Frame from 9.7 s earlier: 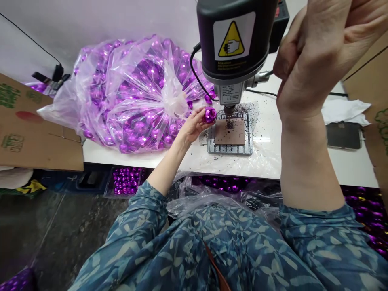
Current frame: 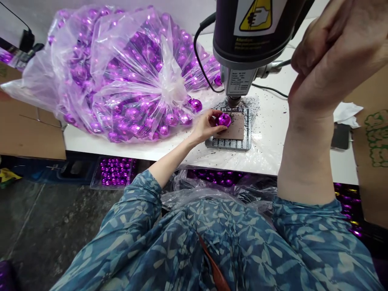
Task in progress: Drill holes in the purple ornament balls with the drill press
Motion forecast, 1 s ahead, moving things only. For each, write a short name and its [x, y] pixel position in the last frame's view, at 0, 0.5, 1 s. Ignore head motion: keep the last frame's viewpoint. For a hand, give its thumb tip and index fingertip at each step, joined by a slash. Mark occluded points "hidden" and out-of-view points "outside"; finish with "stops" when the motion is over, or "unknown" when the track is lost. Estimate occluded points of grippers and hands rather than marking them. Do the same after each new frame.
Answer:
left hand: [225, 128]/[222, 114] [233, 129]/[229, 113] [234, 130]/[228, 115]

